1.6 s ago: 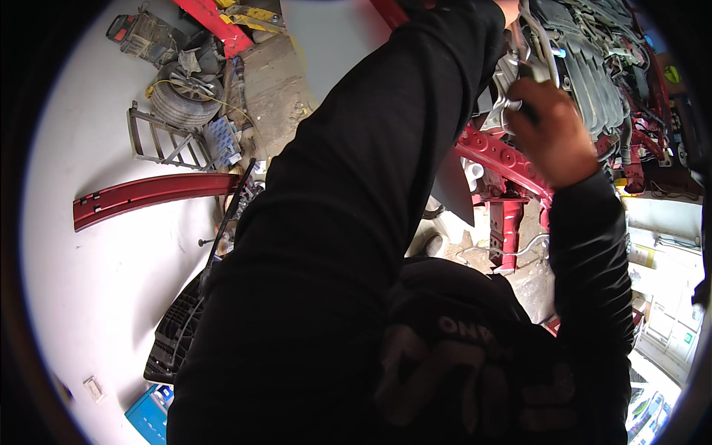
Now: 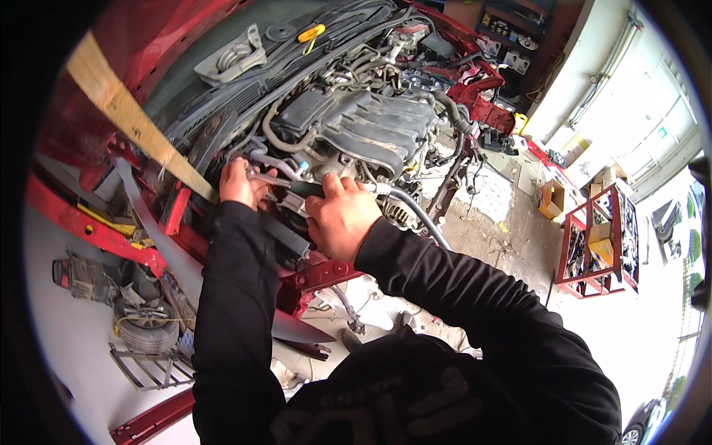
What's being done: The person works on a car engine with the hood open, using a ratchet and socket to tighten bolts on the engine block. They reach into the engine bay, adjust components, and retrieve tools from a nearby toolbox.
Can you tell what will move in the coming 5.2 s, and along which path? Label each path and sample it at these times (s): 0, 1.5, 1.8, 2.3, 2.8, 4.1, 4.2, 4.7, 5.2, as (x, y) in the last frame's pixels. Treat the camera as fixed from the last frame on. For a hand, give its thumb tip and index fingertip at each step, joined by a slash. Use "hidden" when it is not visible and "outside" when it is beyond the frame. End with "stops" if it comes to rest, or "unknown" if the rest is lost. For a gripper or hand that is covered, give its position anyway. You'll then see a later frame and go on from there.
chrome ratchet wrench with dark grip: (291, 185) (276, 138) (279, 136) (283, 131) (295, 147) (282, 124) (281, 125) (282, 123) (293, 131)
left hand: (242, 155)/(250, 156) (238, 155)/(255, 167) (277, 142)/(259, 149) (277, 135)/(265, 143) (280, 147)/(270, 145) (274, 136)/(261, 143) (273, 135)/(260, 143) (274, 132)/(259, 141) (281, 141)/(266, 145)
right hand: (324, 209)/(330, 201) (304, 125)/(294, 113) (309, 123)/(296, 114) (284, 132)/(300, 110) (299, 139)/(328, 131) (298, 116)/(294, 110) (298, 115)/(294, 110) (300, 112)/(296, 106) (314, 123)/(313, 114)

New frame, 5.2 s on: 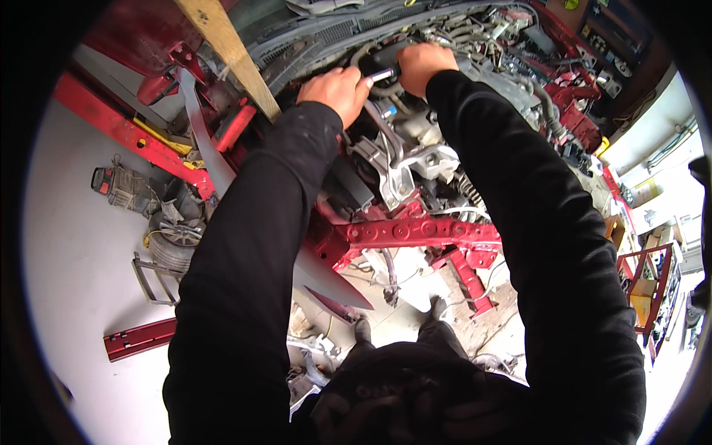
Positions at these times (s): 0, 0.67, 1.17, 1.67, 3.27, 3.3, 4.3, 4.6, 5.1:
chrome ratchet wrench with dark grip: (383, 76) (366, 64) (461, 63) (566, 440) (670, 336) (671, 333) (671, 293) stops
steel socket extension bar: hidden (319, 104) (414, 183) (556, 348) (672, 346) (673, 344) (658, 311) (651, 314) (654, 323)
left hand: (369, 82)/(351, 83) (333, 103)/(328, 105) (366, 79)/(362, 72) (543, 387)/(564, 387) (651, 330)/(651, 331) (652, 326)/(653, 327) (662, 285)/(663, 288) (662, 284)/(662, 288) (669, 293)/(671, 296)
right hand: (407, 73)/(408, 65) (389, 65)/(395, 50) (485, 89)/(502, 79) (564, 422)/(538, 413) (673, 334)/(670, 339) (675, 332)/(672, 337) (661, 311)/(657, 310) (655, 313)/(651, 312) (657, 319)/(654, 320)

